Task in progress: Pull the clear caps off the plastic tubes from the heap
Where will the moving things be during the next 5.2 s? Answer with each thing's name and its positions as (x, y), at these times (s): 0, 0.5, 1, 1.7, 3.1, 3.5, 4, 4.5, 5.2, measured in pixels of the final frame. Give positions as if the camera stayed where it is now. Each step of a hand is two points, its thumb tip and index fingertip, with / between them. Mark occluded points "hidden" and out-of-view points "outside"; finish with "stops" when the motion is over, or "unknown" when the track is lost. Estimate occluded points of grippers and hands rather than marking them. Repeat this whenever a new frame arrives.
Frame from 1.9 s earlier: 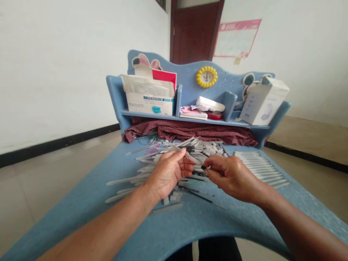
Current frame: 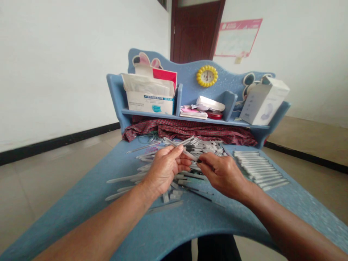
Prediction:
translucent plastic pen tube: (183, 150) (183, 150) (183, 149) (183, 149) (183, 149) (183, 150) (185, 148) (181, 148) (172, 143)
left hand: (185, 148)/(185, 152) (184, 148)/(184, 151) (183, 147)/(183, 151) (184, 148)/(185, 150) (185, 148)/(186, 151) (187, 148)/(187, 152) (189, 151)/(192, 150) (187, 147)/(185, 153) (179, 140)/(179, 146)
right hand: (201, 165)/(201, 167) (197, 161)/(200, 172) (200, 164)/(201, 163) (199, 162)/(200, 170) (198, 163)/(201, 170) (198, 163)/(202, 170) (206, 164)/(204, 175) (196, 185)/(202, 192) (184, 183)/(187, 183)

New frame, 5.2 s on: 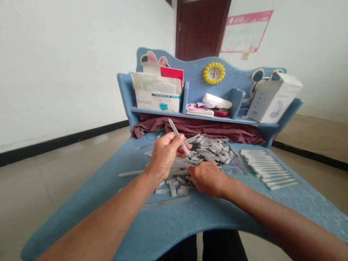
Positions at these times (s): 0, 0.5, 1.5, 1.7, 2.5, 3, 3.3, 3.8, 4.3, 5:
translucent plastic pen tube: (180, 138) (185, 142) (216, 153) (212, 155) (213, 155) (213, 157) (213, 154) (227, 144) (259, 168) (277, 182)
clear pen cap: hidden hidden (219, 137) (217, 140) (217, 148) (214, 152) (213, 147) (218, 135) hidden hidden
left hand: (187, 136)/(187, 142) (190, 141)/(192, 146) (208, 159)/(208, 167) (207, 159)/(208, 166) (205, 161)/(203, 172) (205, 163)/(197, 175) (205, 160)/(197, 174) (207, 156)/(203, 164) (208, 161)/(204, 159) (203, 158)/(200, 156)
right hand: (190, 178)/(193, 178) (194, 177)/(192, 173) (223, 135)/(221, 139) (220, 138)/(219, 142) (217, 148)/(218, 157) (215, 152)/(215, 159) (214, 148)/(215, 155) (210, 143)/(208, 149) (274, 160)/(268, 162) (281, 175)/(272, 176)

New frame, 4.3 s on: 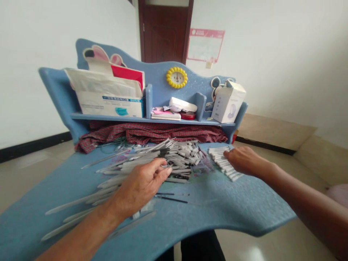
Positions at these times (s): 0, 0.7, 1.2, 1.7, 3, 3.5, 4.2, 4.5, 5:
translucent plastic pen tube: (218, 171) (237, 177) (238, 174) (239, 169) stops
translucent plastic pen tube: hidden hidden hidden hidden (151, 159) (144, 159) (151, 161) (153, 164) (159, 153)
thin pen ink refill: (178, 201) (178, 201) (178, 201) (178, 201) (170, 206) (186, 184) (186, 185) (187, 185) (177, 154)
left hand: (172, 172)/(169, 170) (168, 169)/(166, 167) (159, 168)/(157, 169) (156, 171)/(156, 173) (152, 154)/(150, 159) (146, 152)/(143, 158) (153, 155)/(149, 161) (155, 156)/(152, 162) (143, 153)/(147, 153)
right hand: (233, 158)/(230, 160) (240, 169)/(235, 172) (219, 179)/(217, 182) (181, 185)/(181, 184) (187, 208)/(188, 210) (197, 187)/(197, 190) (192, 188)/(192, 190) (191, 187)/(191, 189) (180, 158)/(183, 169)

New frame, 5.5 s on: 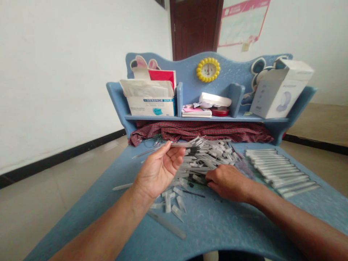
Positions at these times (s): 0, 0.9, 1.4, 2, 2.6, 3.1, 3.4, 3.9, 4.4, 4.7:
translucent plastic pen tube: (186, 145) (188, 157) (188, 156) (187, 157) (187, 156) stops
left hand: (169, 145)/(173, 144) (183, 153)/(186, 154) (184, 154)/(189, 155) (185, 154)/(187, 155) (186, 153)/(186, 155) stops
right hand: (211, 183)/(213, 185) (213, 167)/(210, 165) (210, 165)/(210, 163) (210, 164)/(209, 161) (207, 164)/(206, 160) (206, 161)/(207, 173) (206, 162)/(206, 168) (205, 164)/(206, 168) (206, 160)/(206, 171) (205, 160)/(206, 172)

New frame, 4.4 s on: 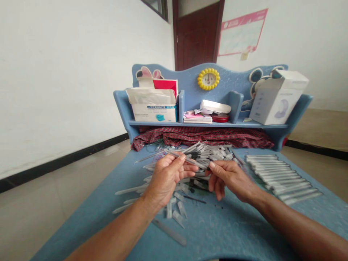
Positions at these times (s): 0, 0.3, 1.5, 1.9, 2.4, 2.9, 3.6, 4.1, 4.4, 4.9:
translucent plastic pen tube: (188, 159) (188, 159) (189, 160) (190, 160) (195, 173) (185, 164) (180, 169) (185, 181) (191, 182) (195, 178)
small black end plug: (208, 168) (209, 168) (211, 171) (213, 172) (214, 197) (198, 187) (180, 198) (173, 210) (173, 208) hidden
clear pen cap: hidden hidden hidden hidden hidden hidden hidden (208, 157) (213, 152) (208, 161)
left hand: (188, 157)/(187, 159) (188, 157)/(187, 159) (189, 160)/(190, 159) (190, 159)/(189, 158) (195, 165)/(195, 171) (186, 157)/(186, 160) (185, 155)/(189, 161) (196, 167)/(196, 178) (201, 173)/(201, 185) (202, 176)/(202, 188)
right hand: (207, 166)/(208, 176) (207, 166)/(208, 177) (211, 164)/(212, 183) (209, 163)/(208, 171) (206, 181)/(197, 174) (204, 192)/(206, 198) (180, 210)/(187, 210) (208, 157)/(211, 161) (215, 150)/(216, 155) (209, 161)/(212, 165)

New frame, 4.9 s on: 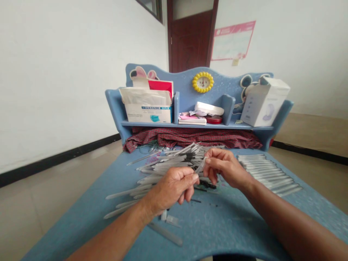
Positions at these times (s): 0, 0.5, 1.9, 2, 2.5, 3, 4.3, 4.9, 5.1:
translucent plastic pen tube: (191, 178) (197, 182) (280, 163) (284, 178) (284, 190) hidden (291, 201) hidden hidden
clear pen cap: (204, 162) (204, 175) hidden hidden hidden hidden hidden hidden hidden
translucent plastic pen tube: hidden hidden hidden hidden hidden hidden (173, 182) (177, 185) (182, 186)
thin pen ink refill: hidden hidden (194, 197) (194, 197) (194, 197) (194, 197) (196, 201) (211, 184) (216, 190)
left hand: (198, 176)/(198, 188) (202, 182)/(199, 197) (198, 179)/(195, 178) (198, 181)/(195, 183) (193, 184)/(189, 188) (172, 195)/(172, 200) (175, 189)/(176, 193) (173, 191)/(171, 195) (174, 192)/(173, 196)
right hand: (204, 161)/(207, 165) (207, 173)/(214, 181) (271, 165)/(273, 169) (282, 174)/(282, 179) (286, 183)/(283, 189) (266, 199)/(270, 207) (203, 201)/(206, 202) (226, 194)/(228, 200) (231, 193)/(233, 199)

